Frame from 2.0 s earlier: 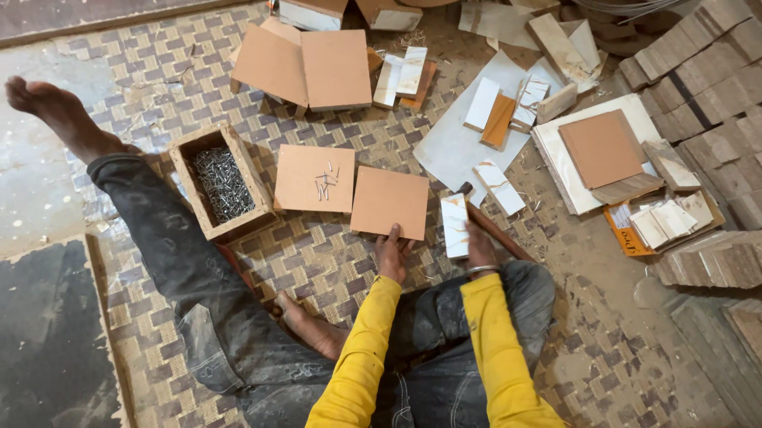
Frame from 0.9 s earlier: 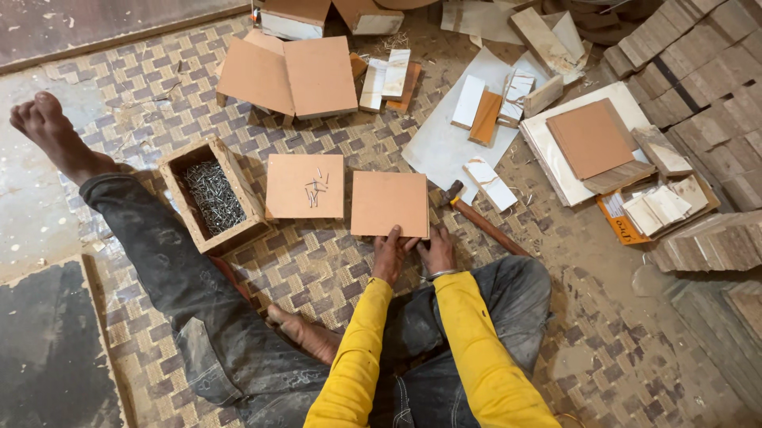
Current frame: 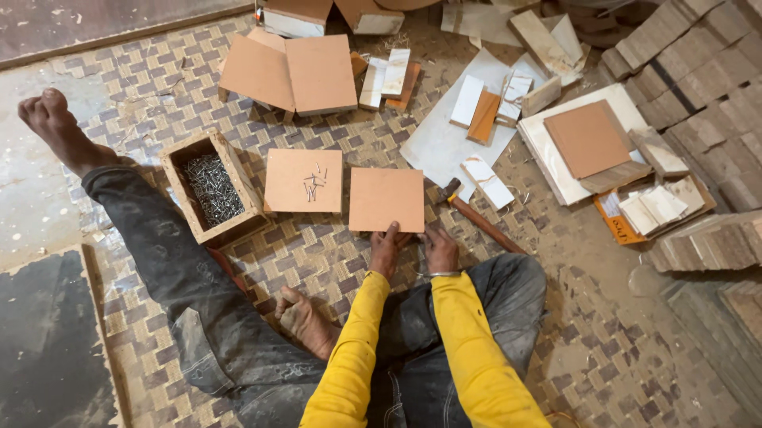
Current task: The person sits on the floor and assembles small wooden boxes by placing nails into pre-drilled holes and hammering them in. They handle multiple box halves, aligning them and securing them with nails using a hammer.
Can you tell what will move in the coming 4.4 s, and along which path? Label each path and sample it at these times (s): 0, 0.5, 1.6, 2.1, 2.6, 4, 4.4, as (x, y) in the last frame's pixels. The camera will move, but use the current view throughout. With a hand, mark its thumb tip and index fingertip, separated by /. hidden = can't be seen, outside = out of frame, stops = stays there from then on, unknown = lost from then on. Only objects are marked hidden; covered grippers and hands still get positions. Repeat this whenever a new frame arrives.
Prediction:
left hand: (396, 215)/(392, 214) (398, 214)/(394, 215) (399, 214)/(399, 211) (401, 214)/(399, 212) (401, 214)/(399, 212) (321, 175)/(317, 177) (367, 185)/(367, 170)
right hand: (418, 229)/(421, 219) (420, 229)/(422, 219) (421, 226)/(425, 219) (422, 226)/(427, 211) (422, 233)/(427, 217) (469, 231)/(482, 212) (478, 217)/(480, 210)

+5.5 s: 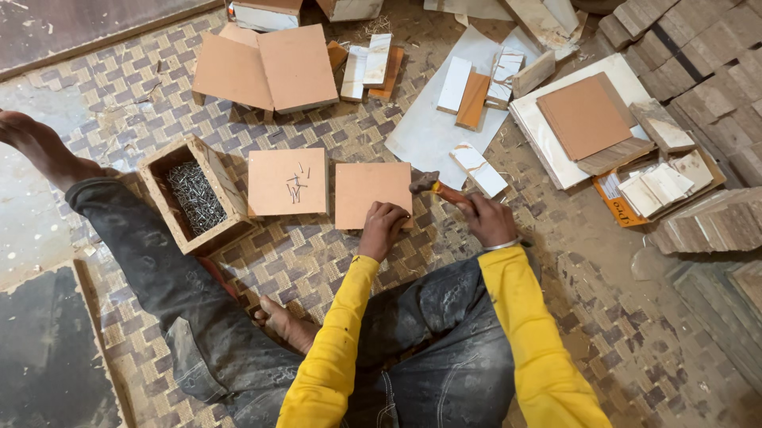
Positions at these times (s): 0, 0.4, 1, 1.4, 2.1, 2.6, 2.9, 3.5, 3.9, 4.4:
wooden-handled hammer: (467, 204) (469, 217) (467, 226) (469, 226) (469, 223) (472, 222) (466, 221) (470, 217) (472, 215) (471, 203)
left hand: (405, 223)/(405, 214) (404, 223)/(405, 216) (405, 224)/(405, 214) (405, 222)/(406, 214) (410, 217)/(410, 210) (409, 217)/(409, 211) (410, 216)/(408, 209) (409, 213)/(407, 210) (402, 209)/(403, 182) (403, 217)/(404, 182)
right hand: (460, 203)/(465, 201) (459, 219)/(469, 211) (455, 227)/(465, 223) (456, 229)/(466, 222) (457, 221)/(471, 219) (462, 221)/(475, 216) (455, 222)/(467, 216) (456, 216)/(470, 215) (456, 214)/(472, 214) (465, 203)/(475, 199)

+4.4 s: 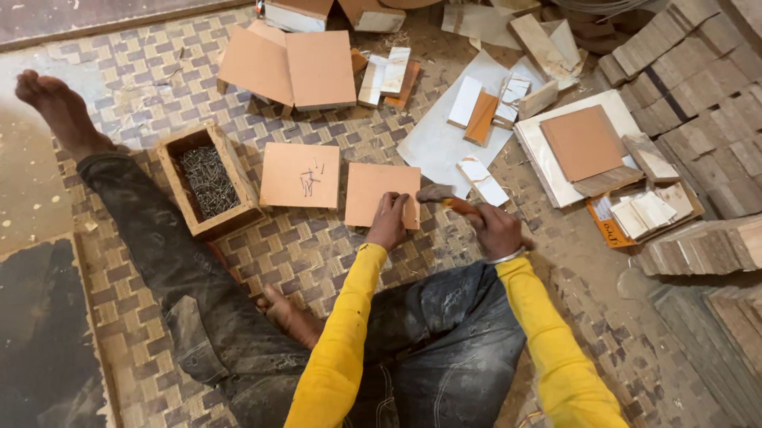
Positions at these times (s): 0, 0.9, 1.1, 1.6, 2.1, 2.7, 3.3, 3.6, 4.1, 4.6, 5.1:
wooden-handled hammer: (474, 214) (476, 201) (468, 228) (470, 228) (469, 226) (477, 225) (475, 241) stops
left hand: (405, 224)/(408, 191) (416, 230)/(411, 190) (411, 219)/(413, 186) (408, 226)/(411, 192) (404, 224)/(411, 193) (409, 218)/(415, 190) (318, 160)/(319, 161) (319, 161)/(318, 163) (310, 162)/(308, 161) (405, 169)/(403, 163) (412, 173)/(409, 167)
right hand: (467, 214)/(476, 212) (474, 199)/(478, 196) (451, 228)/(465, 220) (452, 232)/(467, 224) (453, 230)/(463, 215) (463, 226)/(477, 220) (424, 205)/(434, 187) (396, 195)/(415, 167) (400, 189)/(420, 170) (406, 188)/(419, 172) (409, 191)/(415, 175)

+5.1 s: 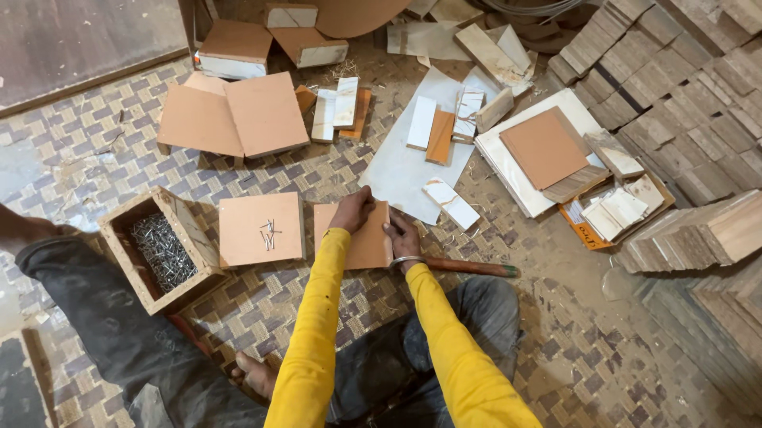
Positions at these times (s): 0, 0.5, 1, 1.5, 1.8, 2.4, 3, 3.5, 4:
left hand: (380, 199)/(376, 194) (382, 196)/(378, 193) (377, 194)/(377, 185) (364, 194)/(364, 189) (367, 195)/(368, 190) (378, 201)/(378, 195) (382, 203)/(382, 199) stops
right hand: (379, 217)/(384, 200) (381, 216)/(385, 198) (383, 216)/(387, 200) (383, 217)/(387, 199) (383, 217)/(386, 201) (382, 216)/(387, 197) (383, 217)/(389, 206) (380, 217)/(388, 206) (450, 279)/(446, 252)

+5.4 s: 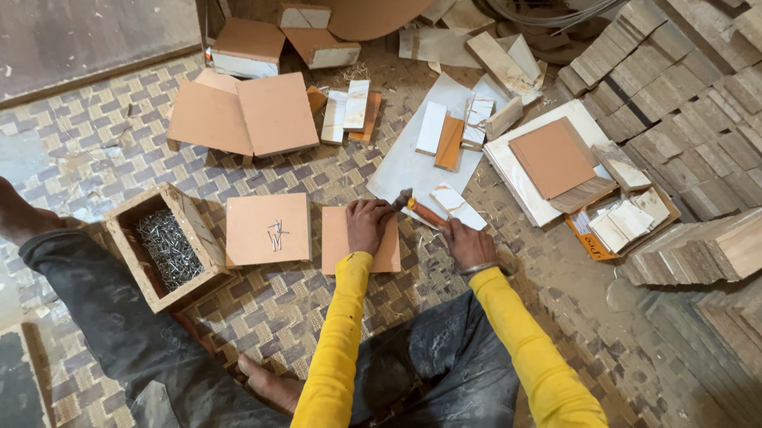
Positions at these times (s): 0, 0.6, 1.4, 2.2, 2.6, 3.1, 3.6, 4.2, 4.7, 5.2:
wooden-handled hammer: (442, 226) (443, 227) (443, 228) (441, 227) (437, 226) (438, 228) (453, 219) (445, 227) (446, 222) (464, 247)
left hand: (391, 212)/(392, 207) (392, 212)/(391, 208) (393, 210)/(393, 207) (380, 219)/(377, 185) (382, 216)/(374, 181) (383, 220)/(374, 181) (385, 220)/(375, 182) (385, 216)/(377, 180) (383, 215)/(376, 178) (362, 256)/(340, 250)
right hand: (441, 227)/(453, 229) (445, 228)/(454, 230) (444, 231)/(455, 232) (446, 229)/(454, 226) (442, 227)/(448, 228) (443, 228)/(447, 224) (450, 227)/(453, 221) (448, 231)/(456, 222) (444, 226)/(459, 222) (447, 247)/(468, 237)

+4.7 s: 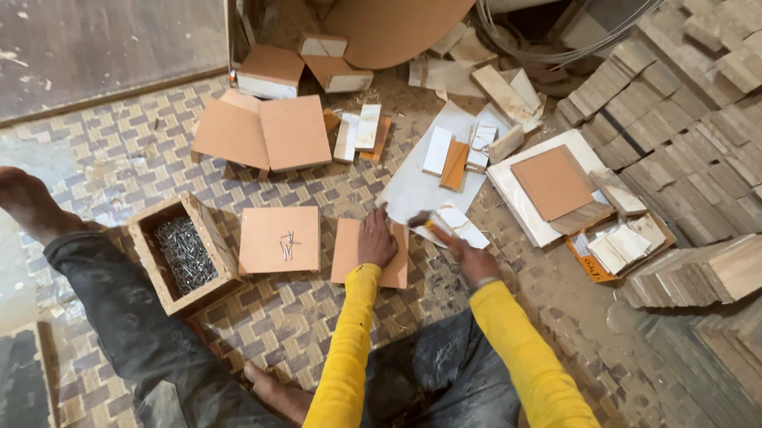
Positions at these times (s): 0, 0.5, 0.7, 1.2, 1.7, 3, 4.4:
square tan board: (370, 253) (369, 249) (369, 249) (378, 269) (384, 288) (361, 220) (361, 220)
white marbled wood strip: hidden hidden hidden (372, 231) hidden (375, 198) (375, 198)
wooden-handled hammer: (450, 241) (466, 266) (459, 268) (456, 261) stops
left hand: (389, 233)/(384, 197) (367, 272)/(346, 266) (372, 281)/(360, 281) (351, 266)/(353, 258) (358, 283)/(358, 280) (447, 421)/(461, 409) (569, 407)/(629, 359)
right hand: (447, 246)/(462, 243) (450, 268)/(471, 258) (447, 266)/(463, 254) stops

